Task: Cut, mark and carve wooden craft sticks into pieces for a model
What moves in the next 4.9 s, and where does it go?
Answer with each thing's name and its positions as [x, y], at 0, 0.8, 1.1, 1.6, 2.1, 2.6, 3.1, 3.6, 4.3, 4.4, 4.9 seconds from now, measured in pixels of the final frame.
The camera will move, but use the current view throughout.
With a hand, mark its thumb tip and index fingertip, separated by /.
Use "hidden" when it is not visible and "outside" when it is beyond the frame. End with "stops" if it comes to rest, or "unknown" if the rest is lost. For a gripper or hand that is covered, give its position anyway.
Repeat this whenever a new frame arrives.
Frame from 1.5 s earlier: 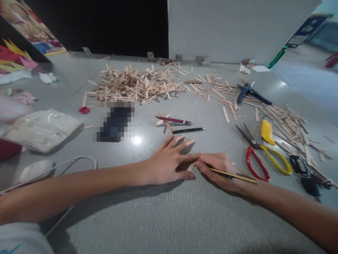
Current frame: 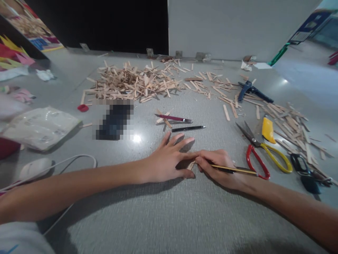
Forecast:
yellow and black pencil: [227, 168] [225, 167] [225, 168] [229, 168] [234, 162] [231, 167] [228, 167] [227, 167] [227, 174] [227, 173] [229, 171]
wooden craft stick: [192, 164] [192, 164] [192, 165] [193, 162] [194, 156] [195, 162] [193, 164] stops
left hand: [196, 180]/[202, 157] [196, 179]/[197, 161] [195, 180]/[196, 161] [193, 171]/[199, 154] [186, 160]/[183, 162] [193, 177]/[199, 159] [194, 179]/[200, 160] [193, 178]/[201, 158] [197, 183]/[196, 165] [197, 182]/[198, 164] [197, 181]/[203, 159]
right hand: [195, 159]/[200, 170] [194, 158]/[200, 171] [194, 158]/[200, 171] [196, 156]/[201, 170] [201, 147]/[206, 163] [198, 155]/[203, 169] [195, 158]/[202, 170] [195, 159]/[204, 171] [194, 163]/[202, 174] [195, 163]/[202, 174] [196, 160]/[201, 171]

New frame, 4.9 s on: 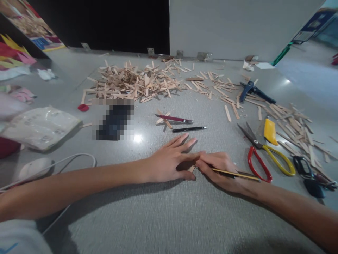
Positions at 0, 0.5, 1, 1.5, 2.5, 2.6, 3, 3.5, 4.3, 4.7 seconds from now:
yellow and black pencil: [230, 173] [229, 172] [225, 174] [228, 168] [228, 171] [227, 171] [228, 173] [227, 176] [229, 131] [229, 131]
wooden craft stick: [193, 167] [193, 166] [192, 166] [193, 165] [194, 165] [193, 165] [193, 165] [193, 166] [185, 173] [198, 139]
left hand: [196, 183]/[203, 159] [197, 182]/[205, 158] [198, 181]/[201, 162] [198, 180]/[200, 161] [197, 179]/[201, 159] [197, 179]/[201, 160] [197, 180]/[202, 158] [196, 179]/[202, 158] [182, 159]/[183, 163] [192, 149]/[198, 144]
right hand: [196, 161]/[201, 172] [194, 162]/[201, 173] [192, 164]/[197, 174] [195, 159]/[200, 172] [194, 160]/[198, 171] [194, 160]/[200, 172] [194, 161]/[199, 171] [193, 165]/[199, 176] [229, 127]/[218, 130] [182, 119]/[178, 124]

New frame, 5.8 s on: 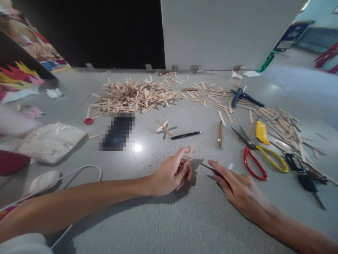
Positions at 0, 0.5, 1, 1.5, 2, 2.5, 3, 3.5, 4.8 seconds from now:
wooden craft stick: [190, 154] [191, 159] [191, 158] [192, 158] [189, 162] [184, 155] [182, 155] [184, 156] [182, 158]
red craft knife: [215, 171] [210, 169] [210, 170] [211, 170] [206, 171] [199, 162] [197, 163] [202, 165] [201, 164]
left hand: [196, 163]/[195, 161] [193, 167]/[198, 160] [193, 167]/[198, 162] [192, 167]/[198, 161] [189, 173]/[193, 161] [185, 165]/[187, 149] [184, 165]/[187, 149] [182, 166]/[186, 149] [179, 168]/[186, 150]
right hand: [216, 176]/[206, 164] [213, 178]/[204, 162] [213, 178]/[203, 164] [212, 178]/[202, 163] [228, 179]/[211, 174] [206, 162]/[202, 168] stops

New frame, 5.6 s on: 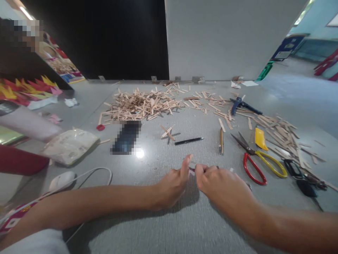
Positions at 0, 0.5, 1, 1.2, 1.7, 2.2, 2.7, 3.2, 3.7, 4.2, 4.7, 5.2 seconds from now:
wooden craft stick: [189, 162] [187, 162] [187, 161] [188, 160] [187, 156] [187, 157] [187, 157] [187, 156] [188, 156] [188, 156] [188, 158] [184, 153]
red craft knife: [202, 171] [199, 167] [201, 165] [201, 165] [200, 161] [200, 162] [203, 162] [205, 161] [206, 162] [206, 162] [202, 162] [200, 159]
left hand: [183, 174]/[191, 156] [183, 171]/[190, 155] [185, 171]/[190, 156] [185, 171]/[189, 153] [189, 169]/[190, 146] [188, 168]/[191, 149] [189, 168]/[191, 151] [189, 167]/[192, 153] [188, 167]/[191, 152] [189, 168]/[192, 151] [188, 168]/[191, 151] [190, 162]/[189, 148]
right hand: [211, 168]/[204, 171] [204, 169]/[202, 172] unknown

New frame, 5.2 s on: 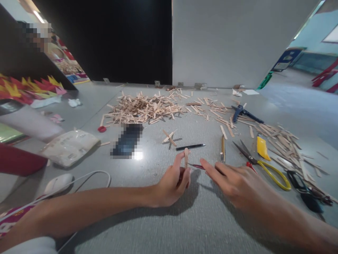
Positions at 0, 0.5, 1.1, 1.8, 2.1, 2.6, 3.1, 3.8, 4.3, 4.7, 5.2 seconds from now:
red craft knife: [203, 167] [202, 168] [202, 168] [205, 173] [204, 171] [204, 174] [201, 170] [201, 170] [201, 169] [200, 171] [202, 173]
left hand: [192, 170]/[192, 155] [192, 170]/[192, 155] [192, 170]/[192, 155] [188, 173]/[190, 157] [188, 174]/[191, 159] [188, 175]/[192, 159] [186, 175]/[189, 158] [188, 175]/[190, 158] [186, 176]/[190, 157] stops
right hand: [230, 179]/[202, 162] [223, 175]/[201, 163] [227, 178]/[202, 163] [214, 175]/[206, 175] [211, 174]/[204, 176] [209, 171]/[205, 175] [208, 172]/[202, 176] unknown

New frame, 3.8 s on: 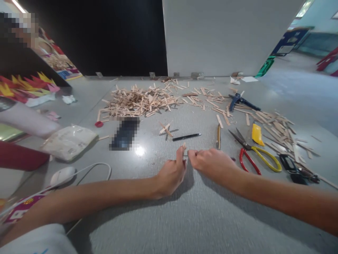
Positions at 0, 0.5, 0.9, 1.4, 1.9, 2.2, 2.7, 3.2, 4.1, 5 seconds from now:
red craft knife: [196, 157] [196, 157] [195, 158] [197, 160] [197, 157] [197, 156] [197, 154] [203, 157] [197, 155] [198, 156]

